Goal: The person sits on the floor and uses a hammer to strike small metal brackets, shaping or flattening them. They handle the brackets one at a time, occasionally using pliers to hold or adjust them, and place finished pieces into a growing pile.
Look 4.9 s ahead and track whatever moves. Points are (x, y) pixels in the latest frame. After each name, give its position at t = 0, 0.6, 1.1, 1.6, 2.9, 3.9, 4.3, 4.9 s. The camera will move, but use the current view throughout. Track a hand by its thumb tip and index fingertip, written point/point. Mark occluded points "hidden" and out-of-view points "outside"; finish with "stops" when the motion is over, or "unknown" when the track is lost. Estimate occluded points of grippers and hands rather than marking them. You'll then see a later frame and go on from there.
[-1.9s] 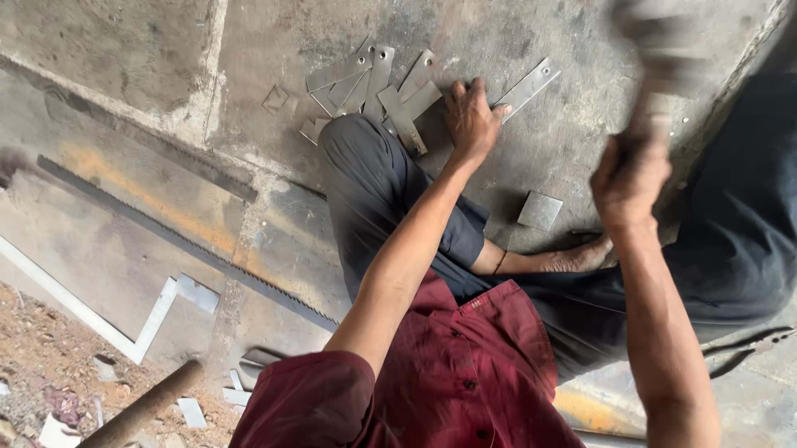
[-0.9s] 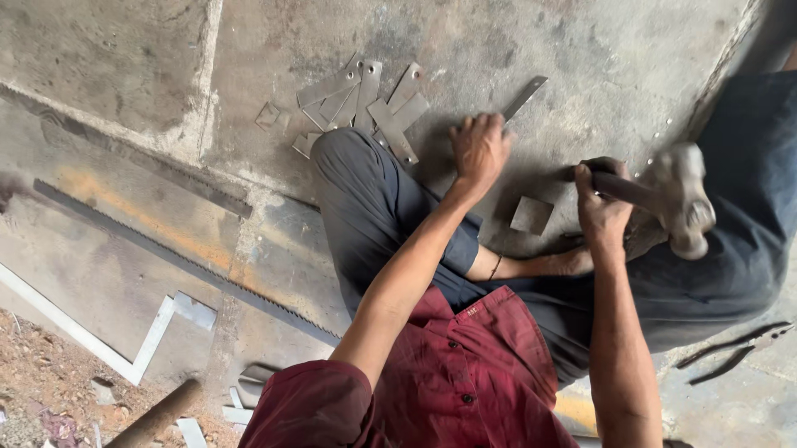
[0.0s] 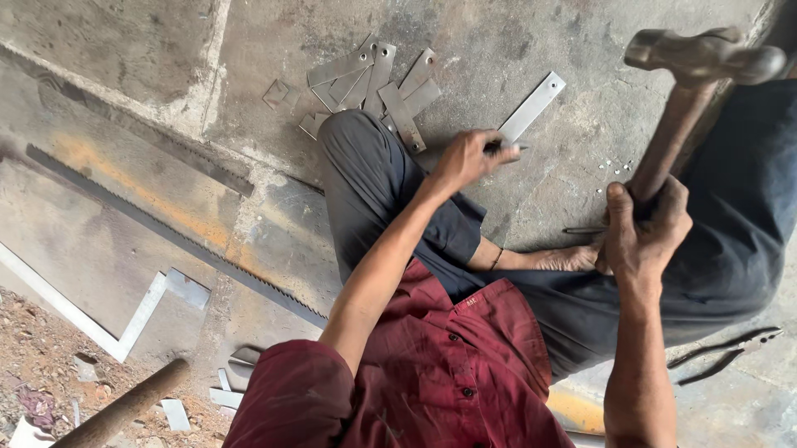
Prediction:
ball-peen hammer: (679, 112) (672, 143) (588, 128) (705, 141) (632, 80) (663, 184) (680, 192) (665, 192)
square steel flatter block: (501, 148) (526, 145) (520, 114) (537, 89) (565, 33) (557, 206) stops
flat metal strip with hole: (530, 108) (530, 108) (530, 108) (530, 108) (530, 108) outside hidden hidden
flat metal strip with hole: (416, 76) (416, 76) (416, 76) (416, 76) (416, 76) (416, 76) (461, 50) (535, 100)
left hand: (508, 149)/(500, 138) (523, 170)/(531, 123) (517, 144)/(509, 96) (534, 115)/(529, 58) (561, 70)/(549, 10) outside (461, 68)/(450, 15) (538, 87)/(548, 43)
right hand: (617, 185)/(643, 186) (614, 197)/(639, 196) (600, 178)/(616, 177) (639, 156)/(647, 156) (603, 153)/(628, 153) (634, 205)/(651, 215) (652, 219)/(651, 216) (635, 220)/(635, 218)

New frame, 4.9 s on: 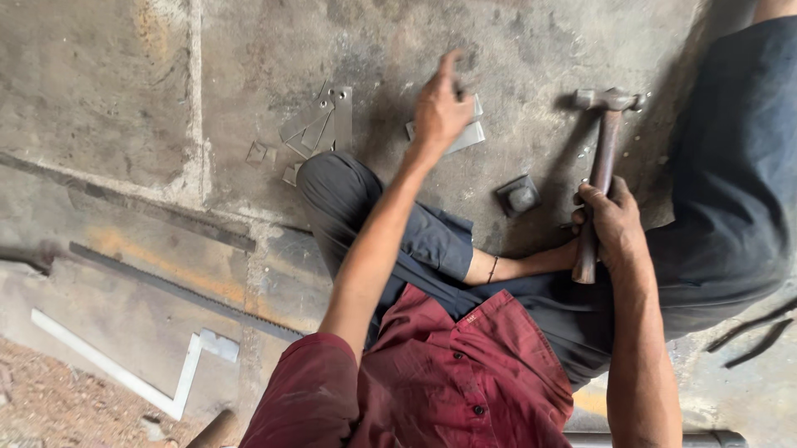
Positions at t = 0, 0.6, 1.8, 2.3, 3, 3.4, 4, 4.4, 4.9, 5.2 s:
ball-peen hammer: (604, 156) (605, 158) (621, 151) (601, 150) (522, 61) (629, 52) (499, 70) (488, 73) (511, 51) (508, 76)
flat metal strip with hole: (463, 109) hidden (469, 173) (492, 49) (467, 67) (465, 66) (462, 69) (459, 71) (463, 64) (463, 59)
flat metal strip with hole: hidden (449, 105) (453, 128) stops
left hand: (462, 98)/(456, 60) (462, 106)/(479, 80) (480, 168)/(473, 144) (492, 54)/(499, 4) (443, 83)/(400, 26) (456, 81)/(401, 20) stops
right hand: (584, 189)/(588, 187) (589, 182)/(592, 182) (600, 178)/(604, 179) (584, 194)/(603, 179) (535, 117)/(548, 71) (554, 92)/(608, 58) (522, 112)/(531, 69) (514, 115)/(516, 73) (517, 115)/(525, 80) (519, 136)/(526, 100)

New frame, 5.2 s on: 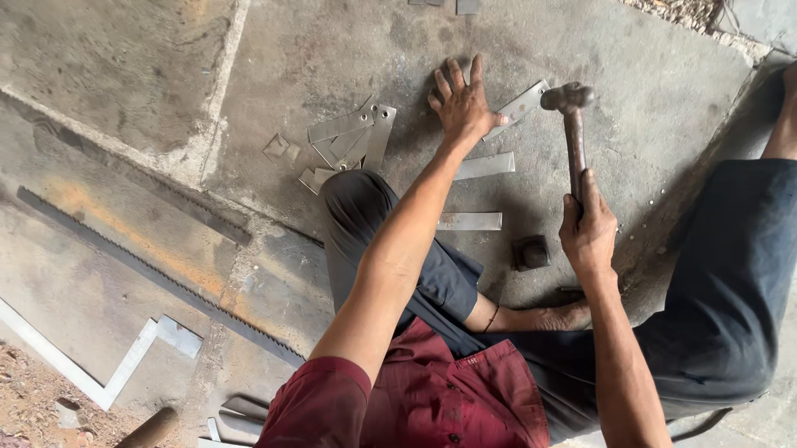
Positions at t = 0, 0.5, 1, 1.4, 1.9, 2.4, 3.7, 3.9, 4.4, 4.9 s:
ball-peen hammer: (574, 139) (582, 166) (590, 260) (603, 260) (641, 175) (675, 142) (606, 171) (622, 255) (619, 252) (638, 232)
square steel flatter block: (530, 253) (530, 253) (530, 253) (534, 252) (506, 142) (514, 129) (538, 108) (558, 118) (531, 300) (531, 300)
flat metal strip with hole: (518, 108) (527, 105) (537, 123) (537, 123) (537, 123) (537, 123) hidden hidden (530, 143) hidden
flat metal strip with hole: (481, 167) (481, 167) (473, 180) stops
left hand: (505, 124)/(475, 59) (504, 122)/(490, 73) (521, 199)/(521, 156) (538, 267)/(545, 253) (518, 156)/(524, 119) (520, 147)/(510, 95) (558, 126)/(542, 72) (566, 137)/(567, 89) (500, 169)/(499, 143) (465, 108)/(465, 85)
right hand: (568, 196)/(586, 166) (574, 213)/(593, 183) (580, 289)/(587, 270) (588, 288)/(600, 268) (587, 252)/(633, 228) (603, 204)/(644, 188) (591, 231)/(615, 211) (600, 276)/(612, 273) (600, 269)/(613, 273) (617, 253)/(634, 263)

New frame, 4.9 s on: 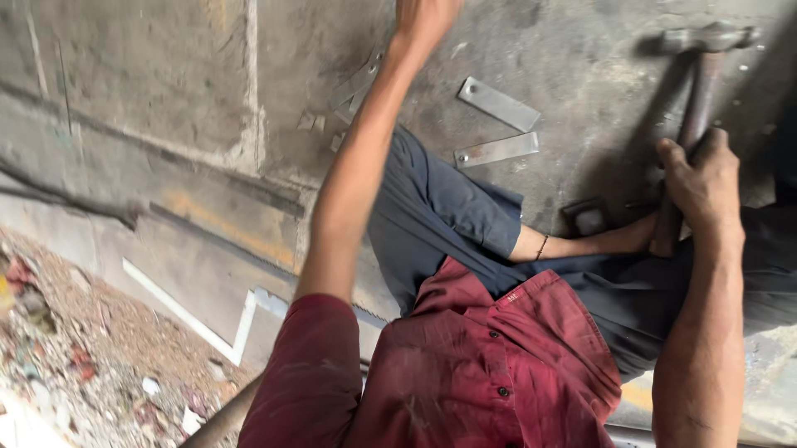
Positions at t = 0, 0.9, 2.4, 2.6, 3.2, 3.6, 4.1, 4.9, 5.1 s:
ball-peen hammer: (697, 106) (759, 51) (704, 38) (575, 61) (626, 98) (660, 130) (687, 96) (615, 77) (785, 99)
square steel flatter block: (585, 219) (585, 219) (585, 219) (585, 219) (585, 219) (585, 219) (589, 201) (530, 93) (543, 60)
flat metal strip with hole: (498, 105) (523, 55) (497, 55) (500, 66) (489, 56) (536, 55) stops
left hand: (466, 16)/outside (544, 63)/(535, 29) (494, 59)/(469, 56) (496, 52)/(469, 43) (498, 78)/(476, 58) (575, 190)/(582, 152) (585, 207)/(609, 192) (537, 102)/(516, 52) (550, 87)/(534, 31)
right hand: (668, 139)/(696, 146) (672, 141)/(708, 117) (600, 87)/(626, 86) (601, 114)/(627, 116) (630, 139)/(650, 148) (662, 159)/(692, 154) (666, 161)/(714, 129) (620, 137)/(638, 133) (716, 116)/(778, 93)

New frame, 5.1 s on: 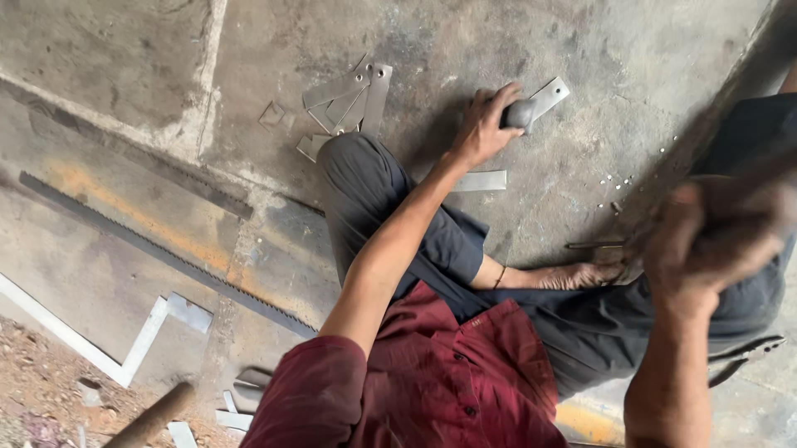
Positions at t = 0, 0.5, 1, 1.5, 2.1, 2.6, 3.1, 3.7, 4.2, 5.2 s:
ball-peen hammer: (753, 193) (754, 184) (630, 127) (627, 132) (642, 207) (642, 207) (642, 207) (642, 207) (667, 197) (726, 173)
square steel flatter block: (518, 115) (532, 113) (550, 104) (561, 87) (523, 255) stops
flat metal strip with hole: (540, 101) (540, 101) hidden hidden (530, 120) (518, 121) (506, 152) (507, 142) hidden hidden
flat metal strip with hole: (376, 98) (376, 98) (376, 98) (376, 98) (376, 98) (376, 98) (376, 98) (376, 98) (413, 89) (511, 125)
left hand: (518, 139)/(514, 87) (533, 122)/(530, 70) (559, 115)/(543, 69) (559, 114)/(541, 63) (501, 157)/(492, 119) (508, 152)/(516, 128) (507, 172)/(496, 162) (408, 112)/(387, 90) (406, 103)/(399, 72) (482, 135)/(468, 91)
right hand: (679, 193)/(725, 183) (698, 162)/(687, 174) (614, 185)/(639, 171) (607, 176)/(634, 145) (560, 111)/(589, 83) (556, 102)/(555, 102) (531, 123)/(533, 127) (537, 105)/(539, 109) unknown

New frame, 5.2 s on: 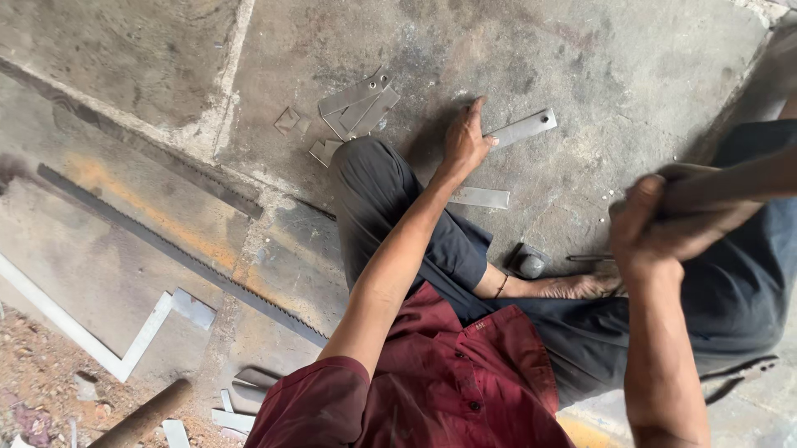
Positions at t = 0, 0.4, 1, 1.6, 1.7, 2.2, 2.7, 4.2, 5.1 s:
ball-peen hammer: (735, 184) (659, 95) (674, 120) (613, 142) (610, 148) (636, 146) (656, 135) (629, 156) (746, 207)
square steel flatter block: (528, 261) (528, 261) (528, 261) (528, 261) (528, 261) (528, 261) (533, 267) (541, 126) (556, 104)
flat metal strip with hole: (521, 128) (519, 129) (517, 128) (522, 123) (524, 124) (513, 130) (545, 127) (545, 127) hidden
left hand: (491, 137)/(479, 93) (493, 135)/(480, 94) (491, 134)/(478, 92) (493, 134)/(482, 101) (494, 134)/(483, 101) (494, 144)/(483, 125) (526, 274)/(546, 264) (539, 143)/(530, 85) (563, 129)/(545, 72)
right hand: (635, 178)/(670, 167) (625, 169)/(662, 145) (637, 182)/(673, 159) (605, 190)/(633, 163) (602, 192)/(629, 164) (626, 199)/(655, 178) (638, 190)/(667, 173) (613, 200)/(628, 205) (784, 177)/(752, 184)

